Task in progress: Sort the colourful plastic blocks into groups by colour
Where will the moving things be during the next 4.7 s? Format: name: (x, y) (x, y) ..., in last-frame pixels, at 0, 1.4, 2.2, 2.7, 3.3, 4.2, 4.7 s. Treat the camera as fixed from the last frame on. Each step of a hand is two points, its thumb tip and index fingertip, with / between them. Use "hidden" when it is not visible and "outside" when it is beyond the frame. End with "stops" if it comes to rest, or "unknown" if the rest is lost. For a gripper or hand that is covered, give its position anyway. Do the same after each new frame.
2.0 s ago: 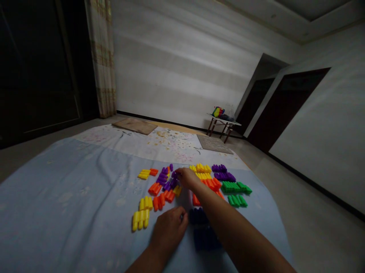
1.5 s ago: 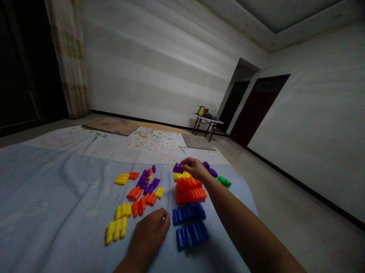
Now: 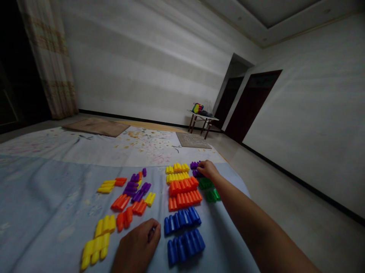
orange plastic block: (121, 202) (121, 202) (121, 202) (118, 207) (120, 208) (194, 178) (193, 181)
right hand: (198, 168)/(198, 167) (202, 165)/(201, 164) (148, 192)/(141, 190) (113, 215)/(111, 207) (117, 216)/(113, 198) (197, 182)/(190, 171) (197, 183)/(189, 174)

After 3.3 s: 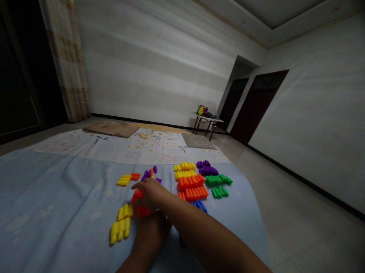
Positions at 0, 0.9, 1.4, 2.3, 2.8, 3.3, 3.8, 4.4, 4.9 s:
orange plastic block: (137, 196) (201, 175) (199, 177) stops
orange plastic block: (143, 212) (143, 212) (143, 212) (143, 212) (140, 211) (142, 216) (146, 202) (192, 178) (192, 179)
right hand: (136, 203)/(132, 188) (204, 178)/(197, 168) (203, 179)/(196, 171) (168, 192)/(162, 187) (145, 208)/(144, 201) (146, 205)/(138, 202) (144, 210)/(140, 195) (196, 178)/(188, 172) (204, 172)/(200, 169)

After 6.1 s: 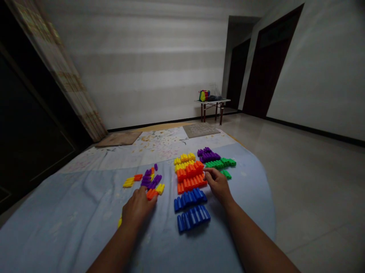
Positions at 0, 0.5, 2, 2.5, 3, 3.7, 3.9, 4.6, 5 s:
orange plastic block: (152, 194) (152, 194) (162, 194) (186, 172) (186, 170) (180, 172) stops
small yellow plastic block: (160, 188) (160, 188) (210, 165) (213, 164) (213, 164) (211, 165) (213, 165) (204, 164) (190, 152)
left hand: (156, 194)/(147, 191) (157, 196)/(147, 192) (163, 198)/(163, 190) (192, 183)/(191, 177) (193, 182)/(193, 176) (187, 185)/(186, 180) (185, 183)/(183, 179) (168, 195)/(168, 204) (167, 194)/(168, 204)
right hand: (206, 173)/(203, 171) (196, 182)/(192, 178) (210, 166)/(211, 161) (214, 164)/(214, 160) (214, 164)/(214, 160) (212, 165)/(213, 160) (212, 166)/(213, 161) (203, 166)/(204, 160) (190, 150)/(190, 148)

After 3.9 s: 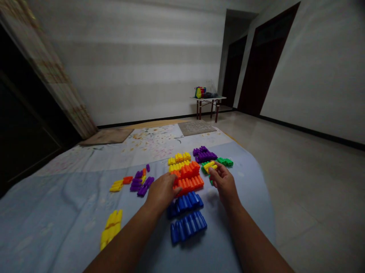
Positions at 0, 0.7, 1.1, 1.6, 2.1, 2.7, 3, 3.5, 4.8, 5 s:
small yellow plastic block: (210, 167) (199, 167) (185, 152) (176, 161) (175, 165) hidden hidden hidden hidden hidden
purple plastic block: (136, 184) (136, 184) (136, 184) (136, 184) (136, 184) (136, 184) (134, 188) (149, 181) (170, 185) (194, 146)
left hand: (180, 187)/(178, 182) (160, 201)/(161, 212) (159, 200)/(161, 211) (159, 202)/(160, 213) (158, 202)/(161, 211) (160, 204)/(164, 209) (160, 205)/(164, 208) (154, 196)/(154, 190) (165, 203)/(157, 188) (158, 195)/(154, 187)
right hand: (210, 168)/(211, 162) (200, 168)/(201, 162) (185, 151)/(185, 148) (176, 162)/(175, 162) (169, 159)/(169, 161) (135, 186)/(134, 183) (135, 191)/(135, 185) (158, 183)/(153, 178) (176, 193)/(169, 179) (196, 154)/(193, 144)

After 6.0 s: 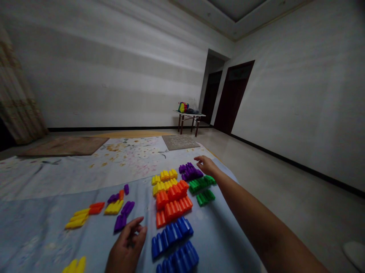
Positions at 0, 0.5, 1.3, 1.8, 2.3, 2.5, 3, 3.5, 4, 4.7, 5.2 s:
yellow plastic block: (75, 266) (75, 266) (90, 250) (100, 240) (114, 249) (115, 247) (126, 211) (157, 176) (158, 179) stops
left hand: (146, 227)/(142, 219) (148, 234)/(149, 227) (101, 244)/(90, 240) (109, 234)/(103, 225) (119, 240)/(112, 235) (116, 258)/(119, 235) (129, 217)/(129, 206) (156, 180)/(156, 171) (158, 176)/(155, 169) (92, 225)/(91, 227) outside
right hand: (198, 164)/(194, 160) (197, 200)/(193, 196) (196, 210)/(192, 206) (197, 209)/(192, 207) (197, 208)/(192, 205) (196, 207)/(191, 205) (195, 206)/(190, 204) (194, 204)/(188, 203) (193, 204)/(188, 203) (194, 208)/(190, 205) (197, 209)/(192, 204)

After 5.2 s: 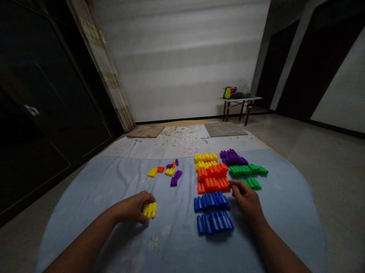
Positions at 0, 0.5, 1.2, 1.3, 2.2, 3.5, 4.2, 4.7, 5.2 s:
yellow three-prong plastic block: (150, 209) (168, 188) (171, 189) (171, 189) (205, 155) hidden hidden hidden hidden
yellow plastic block: (170, 171) (170, 171) (170, 171) (170, 171) (170, 171) (170, 171) (166, 178) (181, 168) (195, 158)
left hand: (147, 223)/(154, 204) (173, 191)/(170, 183) (172, 199)/(174, 181) (169, 198)/(175, 184) (206, 160)/(204, 154) (166, 166)/(165, 167) (170, 175)/(163, 172) unknown

